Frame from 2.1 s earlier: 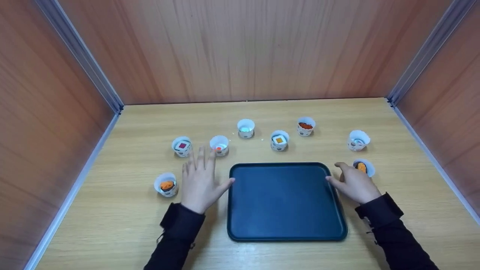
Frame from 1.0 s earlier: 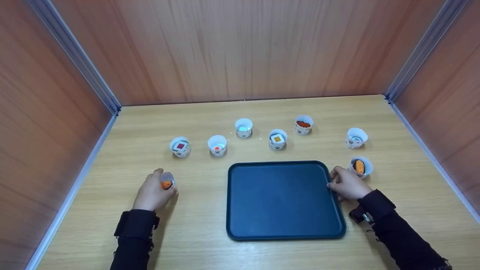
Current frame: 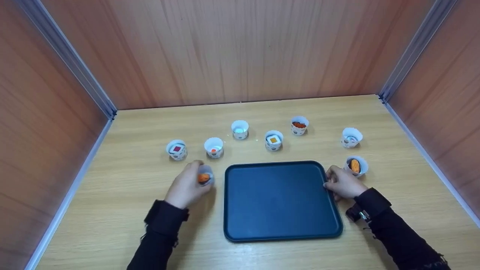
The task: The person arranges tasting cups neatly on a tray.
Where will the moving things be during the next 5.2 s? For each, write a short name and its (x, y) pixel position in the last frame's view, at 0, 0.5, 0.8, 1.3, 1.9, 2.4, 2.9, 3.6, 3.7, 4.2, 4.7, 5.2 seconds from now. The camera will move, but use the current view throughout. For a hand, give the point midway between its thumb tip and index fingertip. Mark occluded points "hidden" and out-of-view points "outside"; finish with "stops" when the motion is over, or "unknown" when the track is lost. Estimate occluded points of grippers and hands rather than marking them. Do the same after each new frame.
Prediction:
white cup with orange-topped sushi: (205, 177) (240, 174) (241, 174) (241, 176) (236, 175) stops
white cup with red-dotted white sushi: (214, 148) (214, 148) (214, 148) (214, 148) (214, 148) (216, 147) (216, 149) (254, 151) (263, 155) (272, 171) (272, 172) (264, 171)
left hand: (203, 174) (239, 173) (240, 174) (242, 170) (216, 144) (214, 145) (214, 148) (254, 148) (263, 153) (269, 167) (268, 170) (269, 164)

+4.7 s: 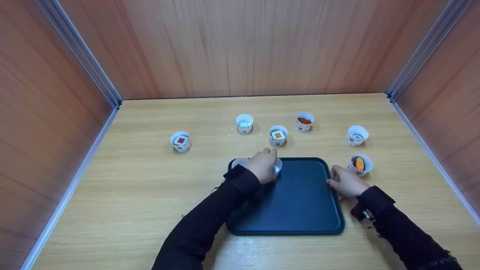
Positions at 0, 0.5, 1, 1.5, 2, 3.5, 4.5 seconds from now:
white cup with red-centered square sushi: (181, 141) (181, 141) (181, 141) (181, 141) (182, 141) (299, 162) (301, 166)
left hand: (272, 165) (273, 159) (209, 127) (180, 134) (178, 140) (298, 162) (296, 167)

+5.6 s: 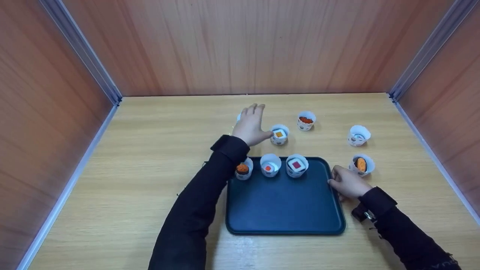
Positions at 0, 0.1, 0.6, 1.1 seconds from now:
white cup with pale green food: (239, 119) (239, 119) (239, 119) (248, 122)
left hand: (265, 119) (261, 116) (248, 120) (246, 122)

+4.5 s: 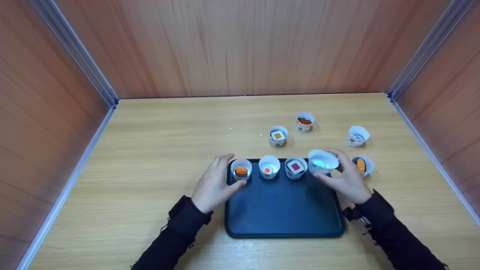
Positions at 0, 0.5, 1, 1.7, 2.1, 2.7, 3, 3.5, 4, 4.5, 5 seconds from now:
white cup with oblong orange sushi: (363, 165) (363, 165) (363, 165) (363, 165) (363, 165) (360, 165) (357, 168) (340, 162) (276, 186) (244, 205) (244, 207)
left hand: (236, 168) (228, 183) (226, 187) stops
right hand: (315, 162) (320, 165) (315, 168) (321, 160) (352, 155) (357, 163) (352, 166) (334, 161) (268, 186) (237, 205) (236, 205)

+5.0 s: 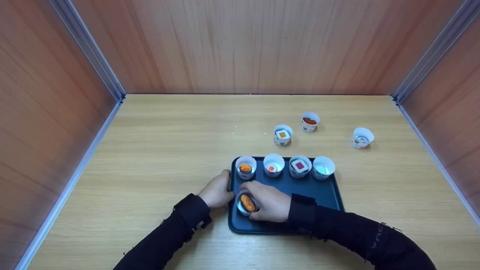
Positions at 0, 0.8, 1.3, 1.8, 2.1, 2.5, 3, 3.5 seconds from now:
white cup with round sushi roll: (362, 137) (362, 137) (362, 137) (361, 137) (359, 138) (361, 136) (340, 139) (299, 176)
right hand: (240, 202) (337, 128) (360, 129) (359, 135) (358, 138) (358, 134) (335, 136) (290, 175)

